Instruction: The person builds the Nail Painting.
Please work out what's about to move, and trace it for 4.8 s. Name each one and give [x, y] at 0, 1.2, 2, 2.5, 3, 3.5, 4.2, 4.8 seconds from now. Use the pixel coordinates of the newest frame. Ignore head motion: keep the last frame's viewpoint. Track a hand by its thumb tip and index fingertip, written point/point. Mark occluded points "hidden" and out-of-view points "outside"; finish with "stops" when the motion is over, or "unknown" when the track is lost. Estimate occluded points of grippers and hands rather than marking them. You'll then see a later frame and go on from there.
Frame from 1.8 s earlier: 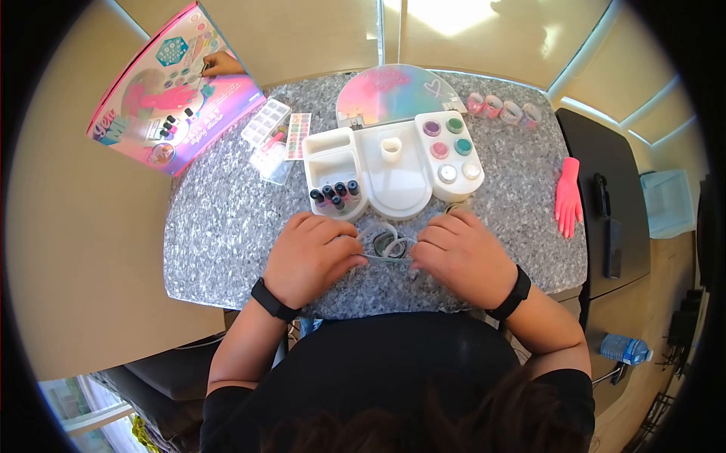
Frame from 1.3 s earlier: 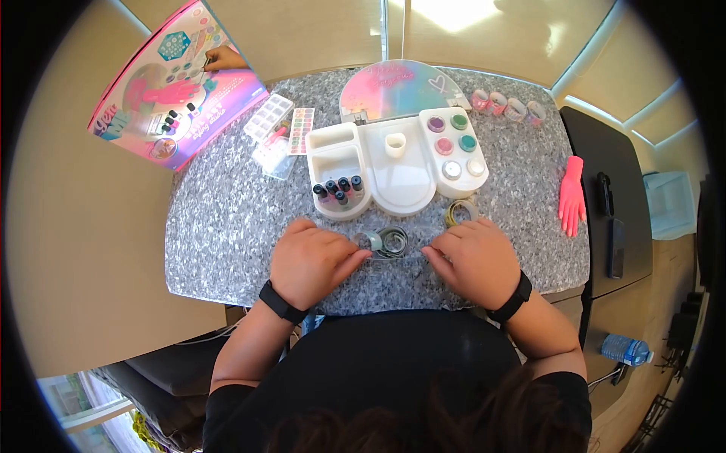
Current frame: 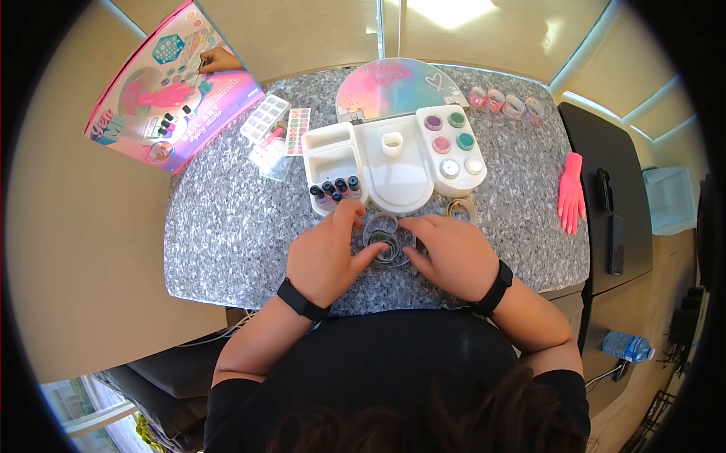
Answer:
yellow patterned sticker roll: [459, 211] [433, 225] [386, 258] [389, 258] [389, 270] [385, 269] [389, 258] [389, 252]
left hand: [378, 238]/[365, 210] [392, 249]/[393, 220] [348, 247]/[352, 240] [357, 240]/[357, 234] [363, 274]/[362, 261] [360, 277]/[358, 256] [370, 277]/[365, 257] [373, 270]/[377, 264]
right hand: [409, 249]/[407, 225] [450, 242]/[447, 233] [414, 273]/[416, 266] [420, 267]/[421, 258] [417, 284]/[420, 279] [411, 287]/[416, 280] [412, 278]/[406, 273] [412, 268]/[407, 260]

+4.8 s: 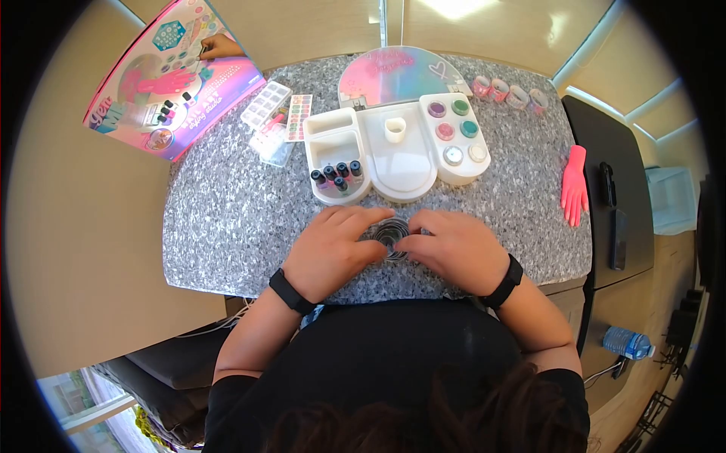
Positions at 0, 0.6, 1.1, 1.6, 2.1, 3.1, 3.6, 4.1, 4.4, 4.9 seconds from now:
yellow patterned sticker roll: [391, 238] [386, 204] [329, 128] [319, 151] stops
green coiled sticker roll: [391, 236] [369, 199] [316, 130] hidden hidden hidden hidden hidden hidden hidden
pink sticker roll: [482, 86] [482, 86] [482, 86] [482, 86] [482, 86] [444, 73] [423, 128] [408, 247] stops
pink sticker roll: [499, 89] [499, 89] [499, 89] [499, 89] [499, 84] [464, 78] [439, 112] [411, 214] [402, 237] [408, 258]
left hand: [375, 257]/[378, 250] [367, 230]/[364, 215] [291, 179]/[279, 156] [276, 186]/[270, 167] [260, 188]/[253, 170] [291, 205]/[295, 187] [307, 210]/[310, 192] [390, 246]/[400, 224] [388, 251]/[390, 237] [391, 266]/[392, 252]
right hand: [415, 255]/[409, 247] [384, 229]/[386, 179] [330, 141]/[333, 105] [323, 160]/[322, 132] [493, 72]/[491, 64] [470, 70]/[460, 64] [449, 141]/[439, 134] [427, 242]/[417, 231] [425, 260]/[418, 250] [435, 266]/[429, 256]

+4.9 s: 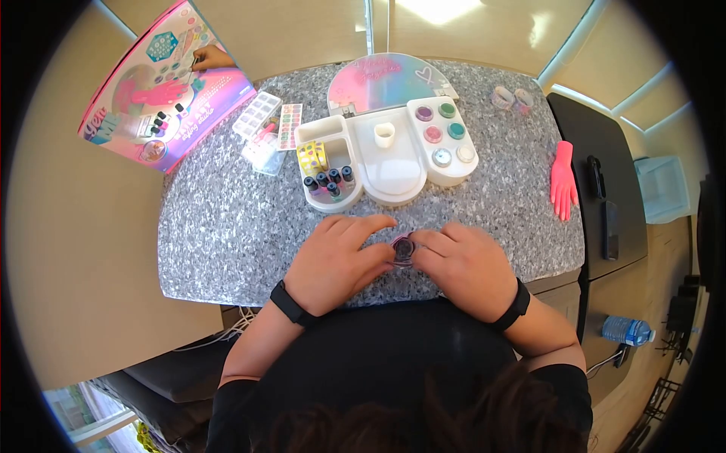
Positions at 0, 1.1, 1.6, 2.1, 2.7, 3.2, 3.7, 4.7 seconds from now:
lilac sticker roll: [503, 97] [503, 97] [499, 101] [465, 213] [406, 253] [401, 250] [411, 250] [393, 259]
pale purple sticker roll: [523, 101] [523, 101] [512, 142] [492, 198] [471, 211] stops
left hand: [387, 267]/[386, 254] [390, 267]/[407, 243] [381, 260]/[398, 218] [372, 250]/[393, 215] [379, 260]/[398, 242] [374, 268]/[373, 251] [382, 272]/[389, 254] [369, 283]/[381, 280]
right hand: [429, 265]/[423, 256] [473, 187]/[470, 168] [509, 109]/[508, 102] [491, 221]/[487, 214] [433, 264]/[427, 253] [428, 251]/[427, 238] [430, 250]/[430, 238] [424, 265]/[415, 258]

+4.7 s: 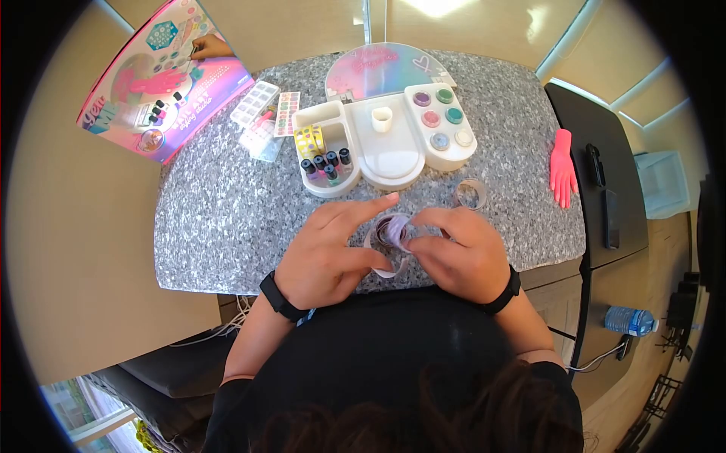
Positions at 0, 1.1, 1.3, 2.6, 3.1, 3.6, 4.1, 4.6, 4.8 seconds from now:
pink sticker roll: [389, 230] [389, 229] [389, 229] [382, 223] [384, 224] [384, 224] [384, 224] [375, 219] [374, 221]
pale purple sticker roll: [471, 195] [471, 195] [471, 195] [470, 195] [404, 225] [382, 240] [379, 253] [360, 217] [369, 220]
left hand: [368, 266]/[380, 262] [371, 253]/[365, 241] [371, 251]/[366, 239] [362, 246]/[367, 245] [381, 250]/[389, 230] [344, 240]/[339, 230] [342, 243]/[328, 233] [356, 227]/[349, 196] [366, 229]/[356, 193]
right hand: [423, 248]/[415, 238] [410, 253]/[410, 247] [410, 252]/[410, 245] [463, 208]/[473, 193] [422, 242]/[420, 236] [407, 245]/[415, 235] [420, 245]/[421, 237] [399, 242]/[384, 203] [395, 240]/[381, 202]

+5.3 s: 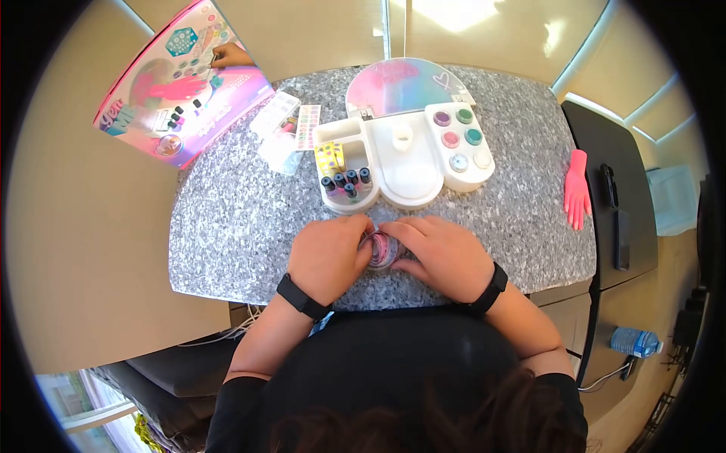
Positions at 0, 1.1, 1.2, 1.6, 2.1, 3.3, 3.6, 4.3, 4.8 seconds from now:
pale purple sticker roll: [382, 250] [355, 141] [353, 146] [354, 154] [410, 193] stops
white nail salon organizer tray: [404, 157] [404, 157] [404, 157] [402, 155] [431, 163] [442, 173] stops
white compartment case of false nails: [275, 113] [275, 113] [275, 113] [275, 113] [275, 113] [296, 92] [371, 145] [373, 147] [375, 155]
left hand: [368, 240]/[366, 225] [270, 163]/[296, 153] [278, 168]/[300, 154] [297, 175]/[316, 164] [345, 196]/[346, 200] [290, 78]/[284, 73] [340, 133]/[343, 135] [344, 142]/[341, 142] [347, 160]/[341, 155]
right hand: [399, 262]/[387, 225] [365, 145]/[357, 120] [364, 150]/[358, 127] [371, 163]/[357, 136] [427, 166]/[400, 154] [464, 224]/[467, 174] [460, 234]/[458, 173] [460, 230]/[462, 185] [459, 231]/[461, 192]

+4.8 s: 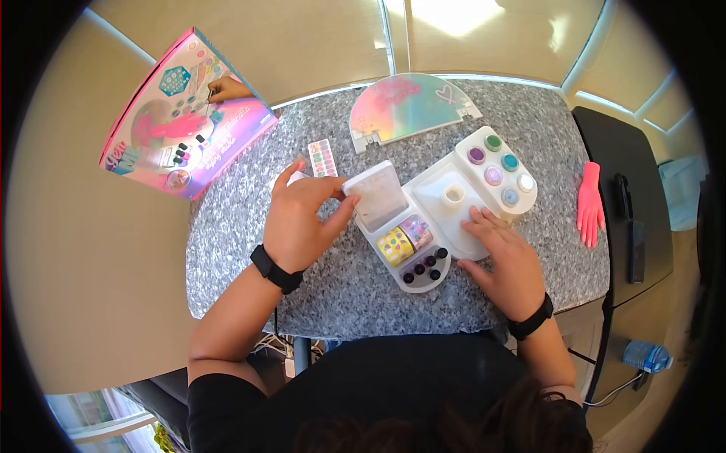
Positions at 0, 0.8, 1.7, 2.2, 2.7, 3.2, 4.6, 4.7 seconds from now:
clear sheet of adhesive tabs: hidden [290, 187] [285, 187] [324, 224] [363, 199] [369, 202] [375, 204] [375, 204]
small clear plastic packet: [288, 195] [288, 195] [288, 195] [288, 195] [288, 195] [315, 210] hidden hidden
left hand: [350, 199]/[344, 193] [295, 192]/[286, 159] [279, 179]/[263, 151] [309, 196]/[313, 168] [307, 180]/[287, 156] [323, 228]/[309, 186] [319, 169]/[305, 136] [322, 170]/[310, 133]
right hand: [467, 262]/[468, 223] [467, 262]/[468, 223] [467, 261]/[469, 223] [395, 225]/[366, 207] [401, 196]/[385, 187] [396, 200]/[390, 196] [419, 192]/[407, 188] [417, 194]/[407, 190]

